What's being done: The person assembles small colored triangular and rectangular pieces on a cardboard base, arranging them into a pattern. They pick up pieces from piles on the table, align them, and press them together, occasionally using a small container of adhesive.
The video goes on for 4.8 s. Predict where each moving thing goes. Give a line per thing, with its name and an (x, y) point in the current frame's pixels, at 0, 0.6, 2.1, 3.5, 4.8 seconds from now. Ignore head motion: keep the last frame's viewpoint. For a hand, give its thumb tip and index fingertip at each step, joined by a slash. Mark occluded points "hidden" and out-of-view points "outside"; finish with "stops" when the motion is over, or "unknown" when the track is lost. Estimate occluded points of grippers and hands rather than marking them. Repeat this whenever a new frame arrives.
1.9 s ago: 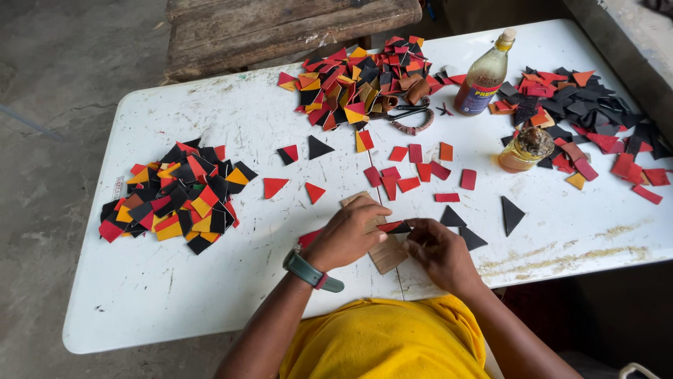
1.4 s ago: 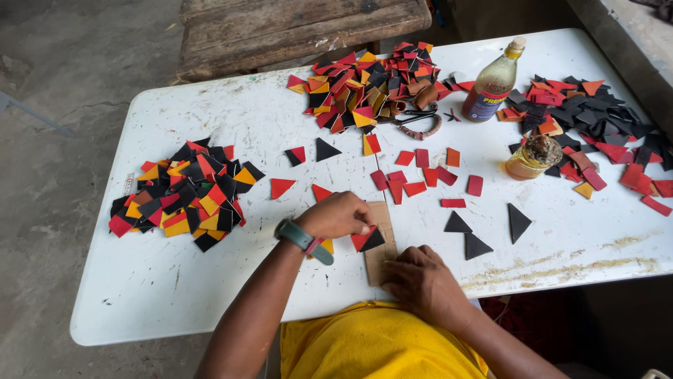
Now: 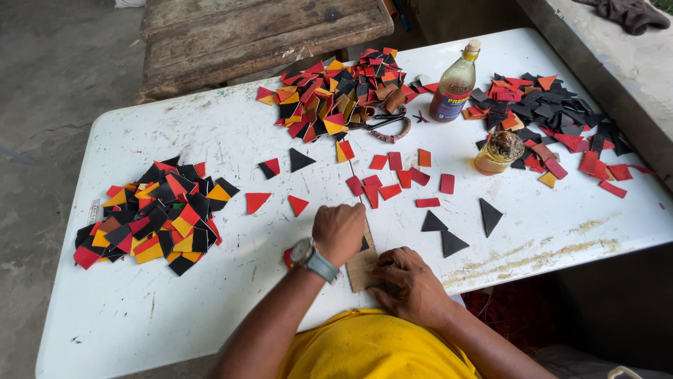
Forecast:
dark red rectangular leather piece: (427, 202) (427, 202) (427, 202) (427, 202) (375, 229)
left hand: (355, 222)/(357, 217) (348, 234)/(343, 219) (350, 238)/(341, 225) stops
right hand: (375, 293)/(372, 277) (378, 293)/(379, 283) (377, 302)/(374, 292) (382, 298)/(374, 287) (390, 231)/(385, 216)

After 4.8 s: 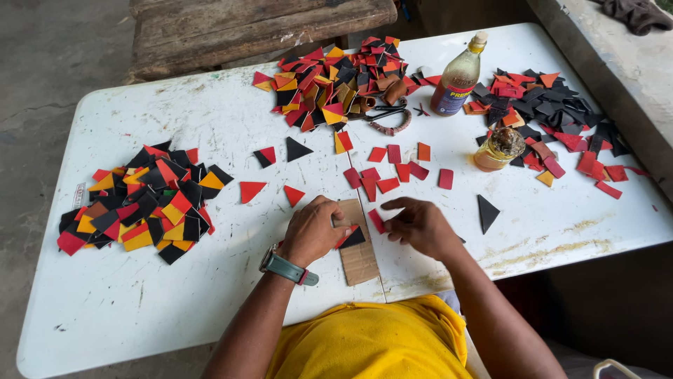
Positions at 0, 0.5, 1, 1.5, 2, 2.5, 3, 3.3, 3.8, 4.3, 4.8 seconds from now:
dark red rectangular leather piece: (376, 221) (370, 228) (447, 196) (435, 196) stops
bright red four-sided leather piece: (403, 173) (403, 173) (403, 173) (403, 173) (403, 173) (416, 170) (398, 212) (380, 226) stops
left hand: (349, 231)/(337, 218) (349, 230)/(338, 219) (347, 230)/(337, 215) (344, 235)/(334, 220) (346, 233)/(335, 220) (352, 229)/(350, 227) (360, 239)/(352, 234) (357, 227)/(354, 221) (361, 229)/(353, 220) stops
right hand: (391, 223)/(385, 208) (382, 230)/(380, 224) (457, 198)/(456, 194) (442, 197)/(444, 193) (413, 172)/(415, 165) (417, 164)/(426, 158) (397, 219)/(395, 211) (385, 228)/(382, 226) stops

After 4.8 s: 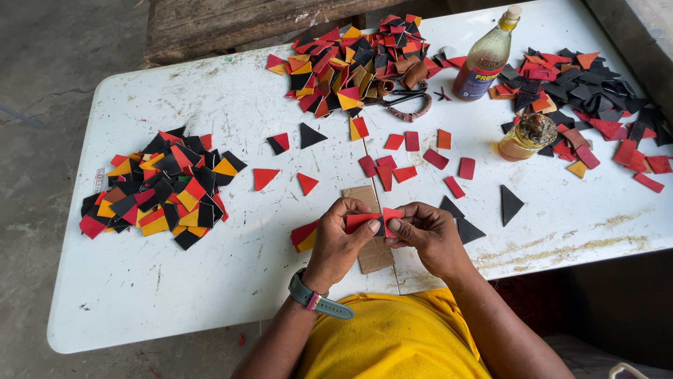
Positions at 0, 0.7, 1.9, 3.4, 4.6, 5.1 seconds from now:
bright red four-sided leather piece: (392, 221) (392, 219) (393, 218) (397, 222) (369, 216) (369, 217)
left hand: (377, 224)/(368, 213) (378, 222)/(369, 213) (381, 227)/(371, 216) (381, 219)/(374, 197) (360, 232)/(358, 213) (357, 234)/(353, 218)
right hand: (396, 221)/(392, 219) (393, 221)/(391, 217) (393, 228)/(397, 225) (397, 222)/(394, 214) (370, 250)/(363, 219) (372, 249)/(363, 219)

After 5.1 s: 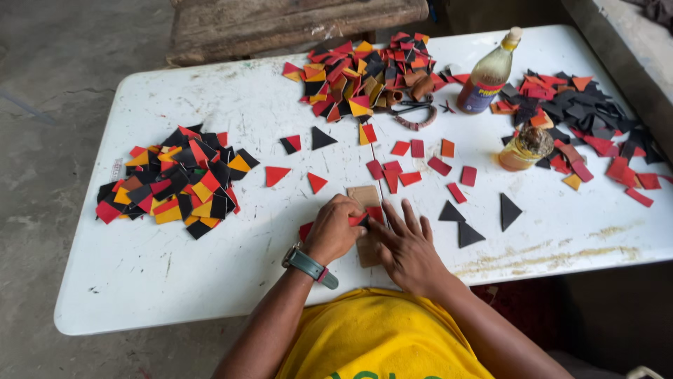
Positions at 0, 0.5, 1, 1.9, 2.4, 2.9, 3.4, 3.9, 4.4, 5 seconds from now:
bright red four-sided leather piece: (374, 215) (373, 211) (374, 212) (361, 197) (358, 195) (356, 194) (362, 196) hidden hidden (358, 192)
right hand: (376, 246)/(368, 217) (376, 242)/(370, 212) (377, 244)/(370, 215) (394, 253)/(388, 238) (369, 221)/(365, 214) (365, 217)/(361, 209) (365, 218)/(361, 211) (360, 215)/(360, 198) (364, 207)/(361, 198) (373, 236)/(365, 215)

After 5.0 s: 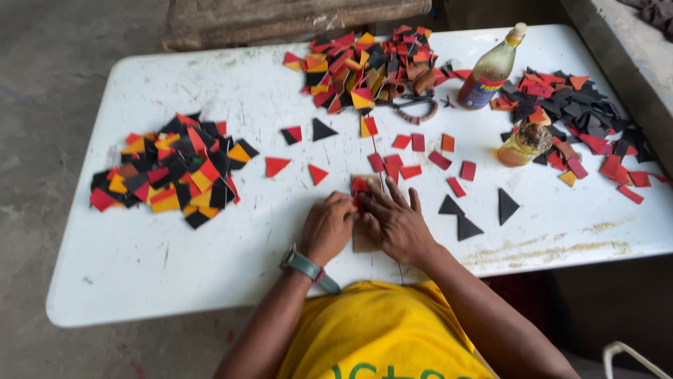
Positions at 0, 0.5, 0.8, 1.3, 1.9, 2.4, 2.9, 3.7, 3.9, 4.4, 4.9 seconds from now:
brown cardboard strip: (365, 221) (365, 221) (365, 221) (365, 221) (365, 221) (365, 221) (365, 221) (367, 217) (368, 209) (404, 183) (404, 183)
red and black leather piece: (359, 204) (363, 207) (364, 208) (364, 207) (364, 204) (371, 210) (356, 196) (207, 172) stops
bright red four-sided leather piece: (360, 185) (365, 190) (365, 191) (366, 190) (366, 188) (375, 194) (370, 183) (224, 164) stops
red and yellow leather piece: (338, 213) (338, 213) (338, 213) (338, 213) (338, 213) (338, 213) (338, 213) (336, 212) (334, 211) (347, 216) (386, 171)
left hand: (352, 216)/(352, 212) (354, 218)/(353, 214) (355, 218)/(354, 214) (351, 216)/(353, 212) (352, 221)/(352, 216) (357, 220)/(351, 210) (334, 210)/(334, 204) (322, 233)/(326, 213) (322, 233)/(322, 217) (315, 241)/(315, 237) (339, 201)/(337, 192)
right hand: (371, 230)/(364, 209) (363, 221)/(359, 197) (362, 218)/(358, 195) (361, 218)/(360, 189) (365, 231)/(360, 207) (377, 235)/(402, 189) (395, 192)/(381, 186) (381, 260)/(370, 245) (364, 247)/(357, 209) (337, 248)/(327, 215) (347, 254)/(339, 234)

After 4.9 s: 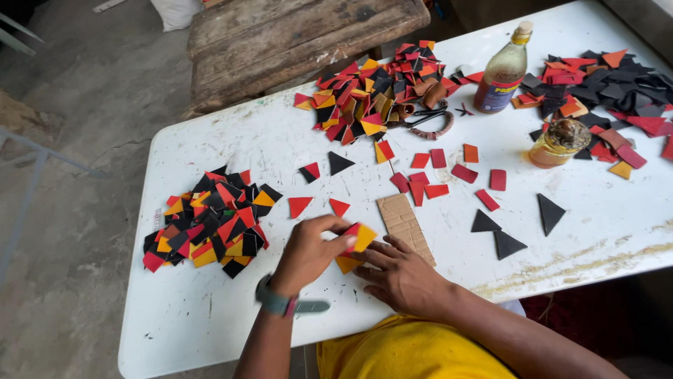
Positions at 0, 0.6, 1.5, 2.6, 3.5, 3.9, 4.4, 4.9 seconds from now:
brown cardboard strip: (406, 230) (386, 247) stops
red and yellow leather piece: (359, 237) (384, 245) (379, 246) (387, 241) (388, 244) (387, 243) (388, 244) (393, 248)
left hand: (350, 240)/(348, 230) (381, 243)/(377, 234) (378, 243)/(367, 227) (382, 241)/(370, 226) (384, 241)/(371, 226) (386, 233)/(388, 224) (389, 237)/(390, 229) (389, 245)/(391, 240)
right hand: (368, 293)/(357, 273) (408, 299)/(392, 281) (418, 301)/(410, 289) (410, 297)/(393, 256) (404, 293)/(388, 257) (404, 293)/(387, 259) (403, 291)/(388, 258) (406, 297)/(390, 270)

